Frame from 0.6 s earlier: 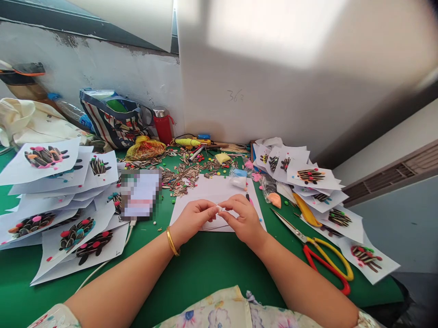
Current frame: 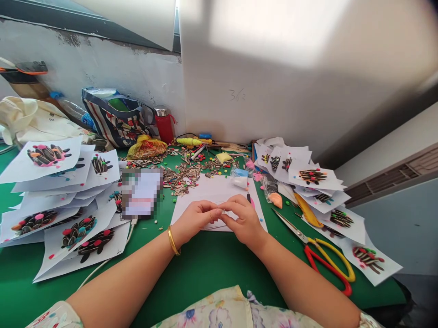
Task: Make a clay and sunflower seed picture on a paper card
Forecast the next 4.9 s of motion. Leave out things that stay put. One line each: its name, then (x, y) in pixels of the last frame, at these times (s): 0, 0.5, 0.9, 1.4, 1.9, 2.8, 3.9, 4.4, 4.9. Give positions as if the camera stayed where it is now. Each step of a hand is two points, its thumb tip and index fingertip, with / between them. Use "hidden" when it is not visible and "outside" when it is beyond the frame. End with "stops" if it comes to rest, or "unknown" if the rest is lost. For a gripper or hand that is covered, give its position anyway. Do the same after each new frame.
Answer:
left hand: (223, 211)/(222, 215) (223, 209)/(220, 214) (224, 210)/(220, 211) (222, 209)/(219, 208) (220, 207)/(220, 206) (221, 208)/(220, 209) (220, 206)/(217, 210) (215, 202)/(219, 203) (219, 206)/(217, 211)
right hand: (220, 213)/(217, 208) (220, 215)/(219, 206) (223, 210)/(222, 212) (224, 208)/(224, 212) (222, 210)/(219, 210) (220, 211)/(218, 210) (220, 212)/(218, 216) (220, 212)/(219, 217) (223, 210)/(222, 215)

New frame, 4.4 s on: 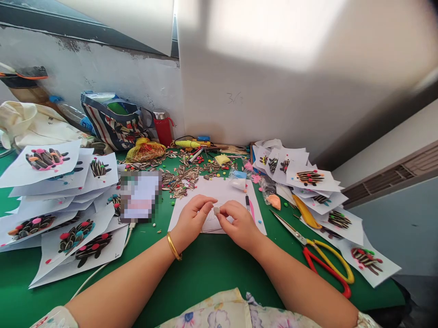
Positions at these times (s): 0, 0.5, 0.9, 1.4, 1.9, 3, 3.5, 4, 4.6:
left hand: (213, 205)/(217, 206) (217, 209)/(215, 213) (218, 210)/(214, 216) (220, 212)/(215, 217) (220, 211)/(216, 217) (220, 212)/(216, 216) (215, 227)/(218, 205) (218, 224)/(219, 207) (219, 216)/(216, 218)
right hand: (218, 215)/(218, 220) (221, 212)/(221, 217) (223, 211)/(222, 216) (223, 210)/(221, 213) (224, 210)/(221, 212) (222, 210)/(222, 212) (227, 205)/(223, 206) (224, 206)/(222, 207) (221, 211)/(221, 214)

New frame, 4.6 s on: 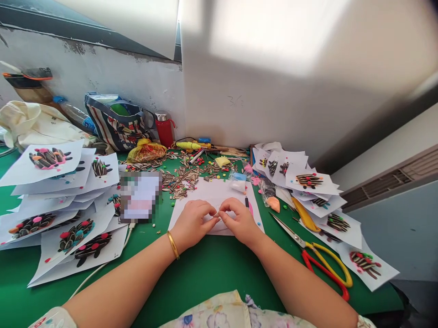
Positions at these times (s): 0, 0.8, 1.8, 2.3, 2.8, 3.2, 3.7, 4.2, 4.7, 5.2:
small white clay piece: (218, 214) (218, 212) (214, 222) (211, 221) (214, 221) stops
left hand: (219, 217)/(215, 219) (218, 214)/(214, 218) (204, 217)/(207, 216) (196, 220)/(210, 220) (198, 224)/(214, 222) (198, 224)/(214, 222) (201, 224)/(216, 222) stops
right hand: (221, 213)/(221, 215) (221, 213)/(220, 213) (217, 219)/(215, 220) (214, 217)/(212, 219) (221, 214)/(217, 214) (215, 217)/(215, 218) stops

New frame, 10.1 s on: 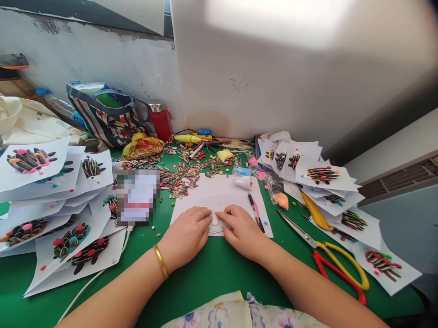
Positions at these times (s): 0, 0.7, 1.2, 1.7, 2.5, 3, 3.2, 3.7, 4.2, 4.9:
right hand: (226, 227)/(215, 215) (224, 226)/(214, 213) (225, 225)/(214, 213) (226, 225)/(215, 212) (227, 224)/(214, 215) (228, 224)/(216, 220) (227, 228)/(215, 222) (227, 228)/(217, 225) (228, 228)/(216, 224) (231, 224)/(219, 221)

